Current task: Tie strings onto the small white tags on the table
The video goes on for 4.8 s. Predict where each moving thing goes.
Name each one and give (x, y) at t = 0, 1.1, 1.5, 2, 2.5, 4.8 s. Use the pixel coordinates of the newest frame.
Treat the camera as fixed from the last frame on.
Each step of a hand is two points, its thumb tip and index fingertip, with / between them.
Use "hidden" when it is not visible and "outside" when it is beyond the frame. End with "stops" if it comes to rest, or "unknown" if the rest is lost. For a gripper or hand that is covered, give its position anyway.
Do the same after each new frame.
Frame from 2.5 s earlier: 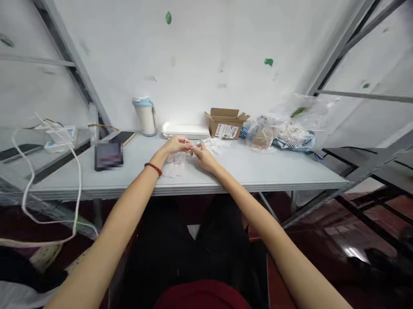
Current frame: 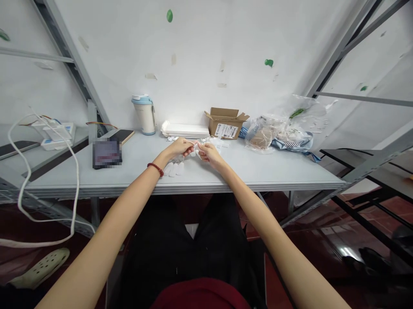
left hand: (201, 143)/(193, 151) (201, 145)/(198, 148) (196, 142)/(192, 148) (199, 143)/(197, 149) (196, 145)/(191, 149) (183, 145)/(189, 144)
right hand: (194, 140)/(203, 150) (200, 142)/(206, 145) (194, 146)/(197, 146) (196, 140)/(202, 147) (193, 148)/(196, 148) (198, 145)/(197, 141)

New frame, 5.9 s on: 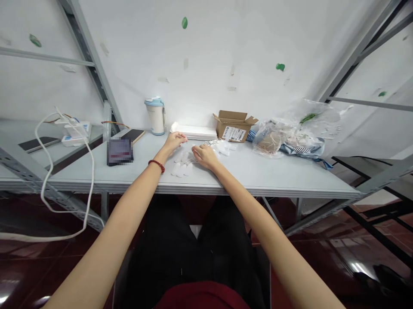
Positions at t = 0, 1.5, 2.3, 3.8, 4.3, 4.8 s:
small white tag with string: (192, 155) (199, 149) stops
left hand: (188, 140)/(185, 139) (199, 145)/(197, 145) (198, 142)/(194, 148) (199, 144)/(195, 148) (199, 145)/(197, 149) (197, 140)/(193, 148)
right hand: (195, 152)/(192, 152) (202, 145)/(206, 143) (199, 145)/(201, 144) (200, 143)/(202, 143) (200, 142)/(203, 144) (197, 144)/(203, 145)

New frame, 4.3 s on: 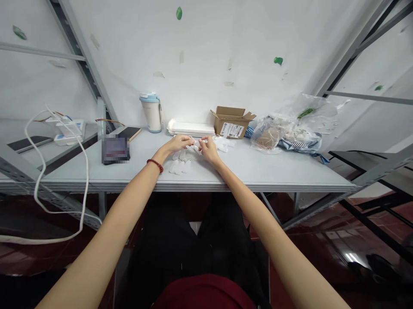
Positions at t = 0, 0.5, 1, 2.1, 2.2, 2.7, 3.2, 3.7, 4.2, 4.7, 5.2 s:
left hand: (197, 142)/(195, 146) (195, 137)/(191, 145) (197, 140)/(192, 146) (180, 140)/(182, 136) (180, 140)/(183, 136) (180, 141)/(182, 138) (180, 141)/(179, 143) (181, 134)/(180, 137) (186, 143)/(185, 145) unknown
right hand: (198, 139)/(201, 140) (195, 141)/(201, 141) (193, 142)/(200, 146) (207, 145)/(204, 141) (207, 145)/(204, 143) (206, 146)/(205, 145) (193, 146)/(190, 144) (182, 153)/(179, 155) (182, 156)/(181, 156) stops

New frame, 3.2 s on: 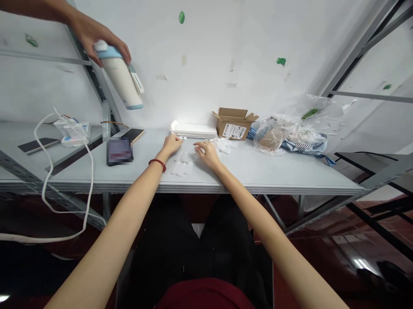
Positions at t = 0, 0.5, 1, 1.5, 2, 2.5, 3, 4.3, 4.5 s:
small white tag with string: hidden hidden hidden (186, 156) (188, 155) (193, 153) (200, 151) stops
right hand: (195, 148)/(192, 145) (185, 155)/(181, 156) (184, 158)/(183, 157) (184, 158)/(184, 156) (187, 158)/(185, 156) (197, 151)/(191, 150) (203, 147)/(197, 146) (199, 141)/(199, 138) (201, 140)/(200, 139)

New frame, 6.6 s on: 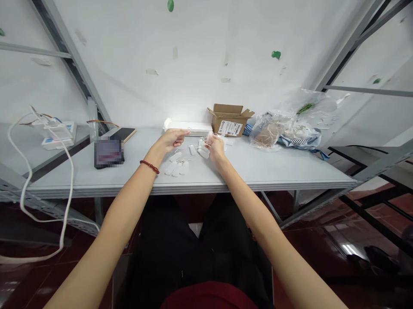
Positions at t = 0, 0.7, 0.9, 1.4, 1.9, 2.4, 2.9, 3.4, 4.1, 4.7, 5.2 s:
small white tag with string: (208, 139) (191, 147) stops
left hand: (194, 134)/(185, 136) (195, 140)/(184, 142) (194, 141)/(184, 141) (184, 143)/(187, 136) (192, 137)/(193, 130) (193, 139)/(194, 132) (195, 141)/(192, 142) (197, 140)/(190, 146) (197, 143)/(192, 147) (196, 138)/(189, 145) (197, 136)/(192, 144)
right hand: (207, 134)/(207, 136) (194, 147)/(191, 140) (194, 147)/(191, 139) (194, 147)/(191, 141) (192, 146)/(189, 140) (195, 146)/(189, 139) (197, 146)/(191, 141) (196, 147)/(193, 141) (196, 146)/(195, 141) (194, 145)/(195, 142) (196, 141)/(196, 142)

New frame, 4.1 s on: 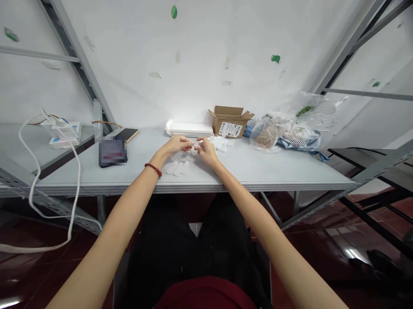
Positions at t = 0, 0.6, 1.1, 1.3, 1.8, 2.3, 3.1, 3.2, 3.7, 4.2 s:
small white tag with string: hidden hidden hidden hidden hidden hidden (172, 148) (171, 148) (190, 151) (192, 149)
left hand: (197, 143)/(192, 147) (196, 139)/(190, 146) (197, 137)/(193, 144) (196, 137)/(191, 148) (188, 136)/(186, 142) (172, 141)/(177, 137) (173, 143)/(172, 142) (174, 145)/(170, 144) (180, 148)/(174, 148) (186, 148)/(184, 150)
right hand: (197, 147)/(195, 141) (195, 145)/(196, 142) (197, 142)/(196, 143) (197, 143)/(195, 142) (199, 141)/(198, 146) (201, 142)/(202, 137) (171, 152)/(173, 150) (171, 154)/(172, 152) (186, 141)/(186, 143) (191, 137)/(191, 140)

